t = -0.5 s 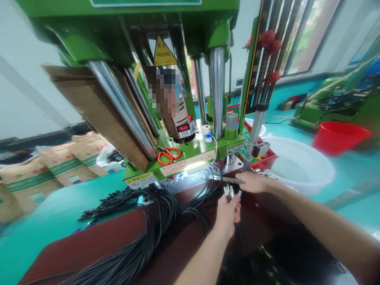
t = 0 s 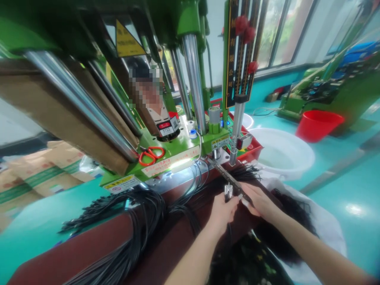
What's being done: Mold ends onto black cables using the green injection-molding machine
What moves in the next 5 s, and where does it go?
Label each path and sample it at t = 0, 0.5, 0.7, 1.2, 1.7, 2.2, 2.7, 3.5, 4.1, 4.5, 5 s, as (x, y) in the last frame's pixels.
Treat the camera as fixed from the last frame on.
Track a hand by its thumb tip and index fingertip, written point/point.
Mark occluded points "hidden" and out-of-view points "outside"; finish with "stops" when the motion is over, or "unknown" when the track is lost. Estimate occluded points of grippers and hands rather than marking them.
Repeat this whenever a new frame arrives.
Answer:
small bunch of black cables with metal plugs: (229, 218) (228, 219) (228, 222) (228, 226) (228, 229) (227, 231) (219, 227) (225, 233) stops
metal jig bar: (230, 179) (227, 178) (229, 177) (230, 177) (229, 178) (226, 180) (227, 178) (225, 185) (227, 183) stops
left hand: (241, 194)/(234, 200) (240, 195)/(232, 202) (229, 189)/(226, 196) (232, 189)/(231, 197) (233, 195)/(235, 198) (231, 198)/(232, 202) (211, 183)/(215, 190) (227, 191)/(224, 198) (230, 192)/(225, 193) (218, 187)/(219, 194) (219, 191)/(220, 197)
right hand: (240, 184)/(232, 186) (239, 190)/(232, 184) (241, 188)/(234, 184) (241, 188)/(235, 184) (241, 187)/(235, 184) (239, 192)/(232, 186) (240, 190)/(233, 186) (237, 195)/(229, 189) (239, 192)/(232, 187) stops

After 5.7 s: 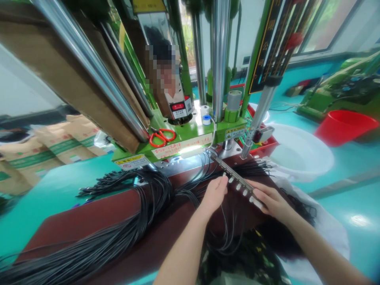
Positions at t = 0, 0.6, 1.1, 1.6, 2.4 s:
left hand: (227, 176)/(226, 191) (226, 175)/(218, 189) (228, 176)/(219, 190) (227, 176)/(221, 191) (273, 283)/(260, 275)

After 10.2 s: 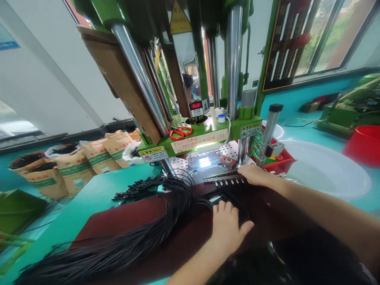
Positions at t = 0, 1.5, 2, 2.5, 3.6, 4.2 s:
small bunch of black cables with metal plugs: (233, 198) (223, 182) stops
metal jig bar: (227, 179) (218, 161) (213, 161) (209, 162) hidden hidden
left hand: (252, 222)/(243, 217) (216, 159)/(219, 160) (202, 158)/(200, 159) (196, 163)/(196, 161) (204, 156)/(203, 155) (205, 156)/(206, 157)

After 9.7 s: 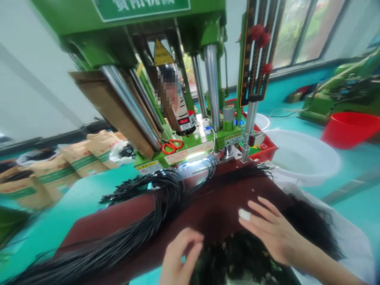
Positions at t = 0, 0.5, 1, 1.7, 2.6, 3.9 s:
left hand: (199, 243)/(198, 244) (225, 227)/(227, 230) (224, 231)/(227, 235) (222, 225)/(225, 226) (223, 232)/(227, 234) (226, 243)/(231, 248)
right hand: (261, 228)/(240, 221) (253, 241)/(228, 241) (252, 246)/(226, 249) (245, 243)/(228, 239) (250, 247)/(231, 252) (246, 252)/(234, 250)

